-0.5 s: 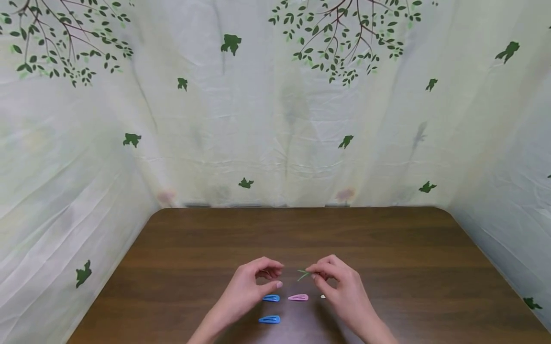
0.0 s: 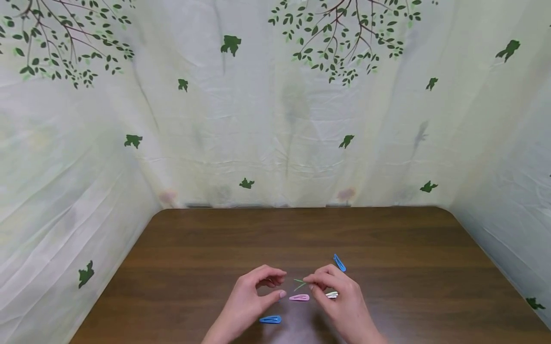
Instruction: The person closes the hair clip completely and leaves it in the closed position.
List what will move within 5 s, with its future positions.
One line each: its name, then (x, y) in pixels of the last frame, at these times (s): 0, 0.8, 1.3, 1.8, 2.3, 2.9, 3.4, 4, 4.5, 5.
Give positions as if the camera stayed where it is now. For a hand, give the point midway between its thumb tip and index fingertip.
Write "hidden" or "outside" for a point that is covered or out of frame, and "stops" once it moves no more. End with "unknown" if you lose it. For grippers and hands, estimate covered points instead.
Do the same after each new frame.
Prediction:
green snap hair clip: (300, 283) (296, 283) (296, 284) (297, 291) (295, 288) (297, 289) (298, 292) (300, 301) (301, 307) (301, 309)
left hand: (279, 285) (287, 288) (284, 289) (284, 292) (284, 288) (284, 289) (283, 294) (283, 302) (285, 310) (285, 311)
right hand: (299, 285) (295, 285) (295, 286) (295, 291) (295, 287) (294, 291) (295, 296) (297, 303) (298, 310) (299, 311)

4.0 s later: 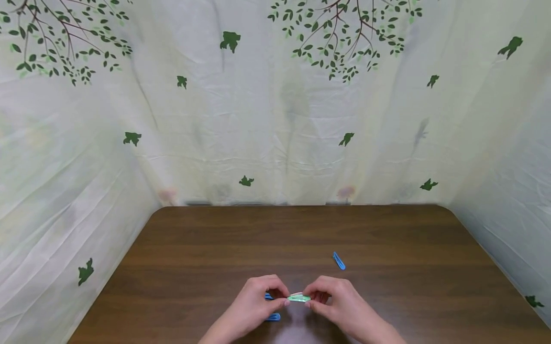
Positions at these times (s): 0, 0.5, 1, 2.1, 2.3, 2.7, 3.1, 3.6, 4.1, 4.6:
green snap hair clip: (300, 299) (300, 305) (301, 307) (301, 311) stops
left hand: (282, 300) (284, 308) (284, 309) (285, 315) (284, 316) (285, 317) (287, 299) (292, 275) (303, 258) (312, 255)
right hand: (296, 301) (298, 308) (299, 309) (299, 313) (299, 315) (299, 315) (300, 306) (314, 289) (332, 273) (338, 268)

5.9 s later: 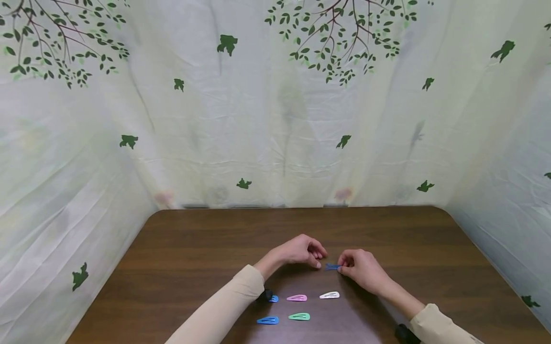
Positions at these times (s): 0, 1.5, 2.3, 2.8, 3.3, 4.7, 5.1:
blue snap hair clip: (332, 268) (316, 261) (305, 275) (299, 281) (295, 285) stops
left hand: (315, 262) (284, 261) (276, 281) (281, 284) stops
right hand: (331, 267) (312, 260) (302, 275) (299, 282) (296, 284) stops

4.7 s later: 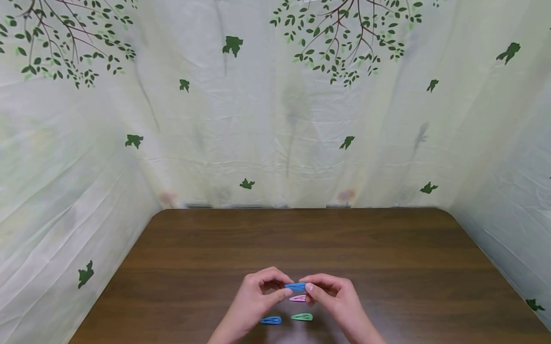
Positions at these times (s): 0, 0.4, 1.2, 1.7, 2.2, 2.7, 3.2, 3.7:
blue snap hair clip: (296, 287) (296, 286) (308, 292) (324, 296) (335, 301) (338, 304) stops
left hand: (285, 288) (285, 287) (295, 294) (308, 299) (319, 304) (320, 306) (323, 310) (323, 310)
right hand: (295, 285) (296, 285) (305, 293) (319, 297) (330, 303) (332, 305) stops

